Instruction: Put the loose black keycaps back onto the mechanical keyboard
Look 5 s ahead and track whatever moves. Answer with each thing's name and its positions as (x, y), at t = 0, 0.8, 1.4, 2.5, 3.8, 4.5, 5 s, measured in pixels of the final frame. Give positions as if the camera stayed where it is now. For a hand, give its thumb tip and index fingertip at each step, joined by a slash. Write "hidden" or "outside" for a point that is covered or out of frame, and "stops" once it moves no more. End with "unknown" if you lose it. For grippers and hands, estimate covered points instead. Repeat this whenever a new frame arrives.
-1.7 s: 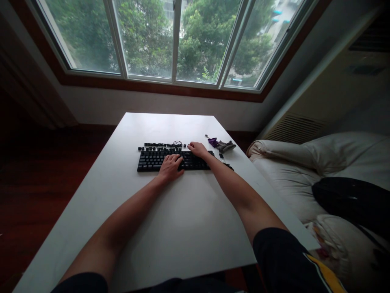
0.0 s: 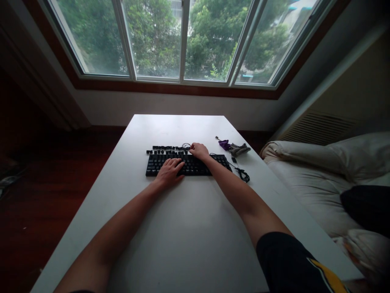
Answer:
black keycap: (190, 149) (191, 155) (191, 158) (192, 157) (191, 157) hidden hidden
right hand: (191, 151)/(191, 150) (192, 157)/(191, 157) (191, 158)/(191, 158) (194, 159)/(192, 158) (190, 152)/(191, 154) (185, 152)/(187, 151) (190, 152)/(189, 150)

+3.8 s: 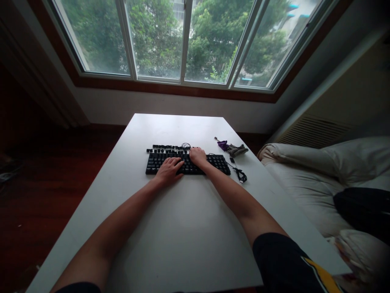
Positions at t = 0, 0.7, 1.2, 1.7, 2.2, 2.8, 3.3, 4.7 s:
right hand: (190, 151)/(191, 153) (185, 151)/(187, 150) (189, 151)/(188, 149) (190, 155)/(188, 155) (188, 157)/(188, 157) (192, 151)/(190, 154) (189, 162)/(189, 154) (187, 167)/(190, 157)

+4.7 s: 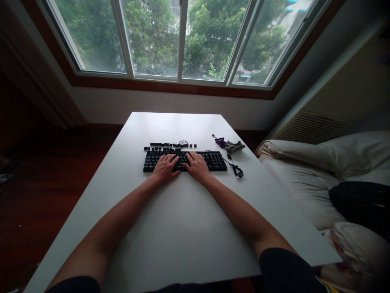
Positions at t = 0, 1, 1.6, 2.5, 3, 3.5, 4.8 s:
wire keycap puller with black handle: (229, 156) (229, 156) (229, 156) (229, 156) (229, 156) (230, 156) (218, 146)
left hand: (179, 171)/(180, 158) (178, 171)/(180, 159) (178, 171)/(182, 161) (182, 171)/(187, 161) (187, 171)/(190, 160) (187, 171)/(191, 160) (186, 170)/(187, 162)
right hand: (184, 164)/(187, 153) (187, 161)/(188, 160) (192, 158)/(191, 158) (194, 158)/(192, 153) (199, 155)/(197, 155) (233, 154)/(233, 156) (218, 148)/(217, 145)

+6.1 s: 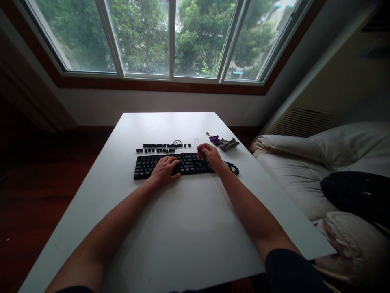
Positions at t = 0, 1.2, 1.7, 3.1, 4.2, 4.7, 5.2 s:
wire keycap puller with black handle: (199, 149) (190, 145) (186, 146) (187, 150) (184, 150) stops
left hand: (179, 174)/(181, 163) (178, 175)/(182, 163) (178, 176)/(182, 163) (179, 175)/(182, 162) (175, 160)/(176, 157) (174, 158)/(175, 159) (174, 157)/(175, 155)
right hand: (201, 148)/(199, 148) (187, 143)/(190, 145) (181, 146)/(185, 147) (186, 151)/(185, 151) (181, 153)/(181, 152) (181, 155)/(180, 154) (183, 152)/(183, 152)

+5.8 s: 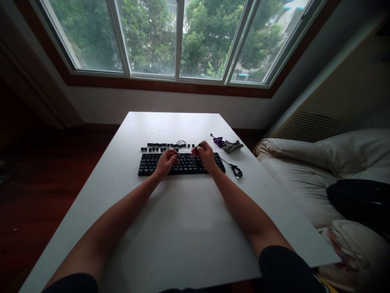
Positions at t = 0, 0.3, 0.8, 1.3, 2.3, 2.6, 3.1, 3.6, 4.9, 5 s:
wire keycap puller with black handle: (196, 148) (201, 149) (192, 149) (192, 149) (193, 148) (193, 148) (193, 149) (197, 150) (222, 155) (223, 156)
black keycap: (177, 154) (178, 155) (179, 156) (180, 156) (186, 157) (186, 156) hidden hidden hidden hidden
left hand: (177, 155)/(176, 154) (179, 159)/(178, 156) (181, 161)/(178, 158) (180, 160)/(179, 158) (184, 170)/(186, 168) (183, 169)/(185, 168) (176, 163)/(178, 163) (177, 165)/(178, 163) (184, 166)/(183, 158) (185, 167)/(183, 157)
right hand: (198, 147)/(198, 148) (202, 153)/(203, 152) (183, 162)/(181, 157) (184, 161)/(181, 159) (188, 158)/(186, 157) (189, 157)/(187, 151) (181, 165)/(183, 155) (198, 151)/(199, 148) (218, 155)/(216, 153) (205, 157)/(203, 155)

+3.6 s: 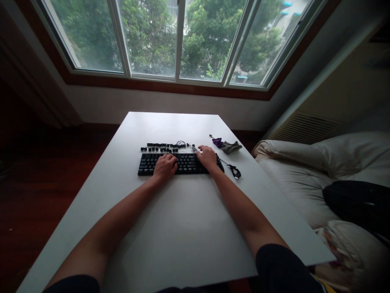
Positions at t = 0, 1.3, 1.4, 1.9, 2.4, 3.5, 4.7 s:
wire keycap puller with black handle: (196, 150) (221, 155) stops
black keycap: (188, 146) (188, 146) (188, 146) (188, 146) (188, 146) (173, 147) (173, 153)
left hand: (176, 164)/(178, 163) (184, 166)/(183, 158) (184, 166)/(182, 157) (170, 159)/(169, 154) (149, 155)/(151, 155) stops
right hand: (197, 151)/(198, 148) (217, 155)/(215, 153) (203, 157)/(202, 155) (185, 162)/(185, 157) (182, 158)/(182, 157) (177, 149)/(176, 148) (179, 157)/(177, 157)

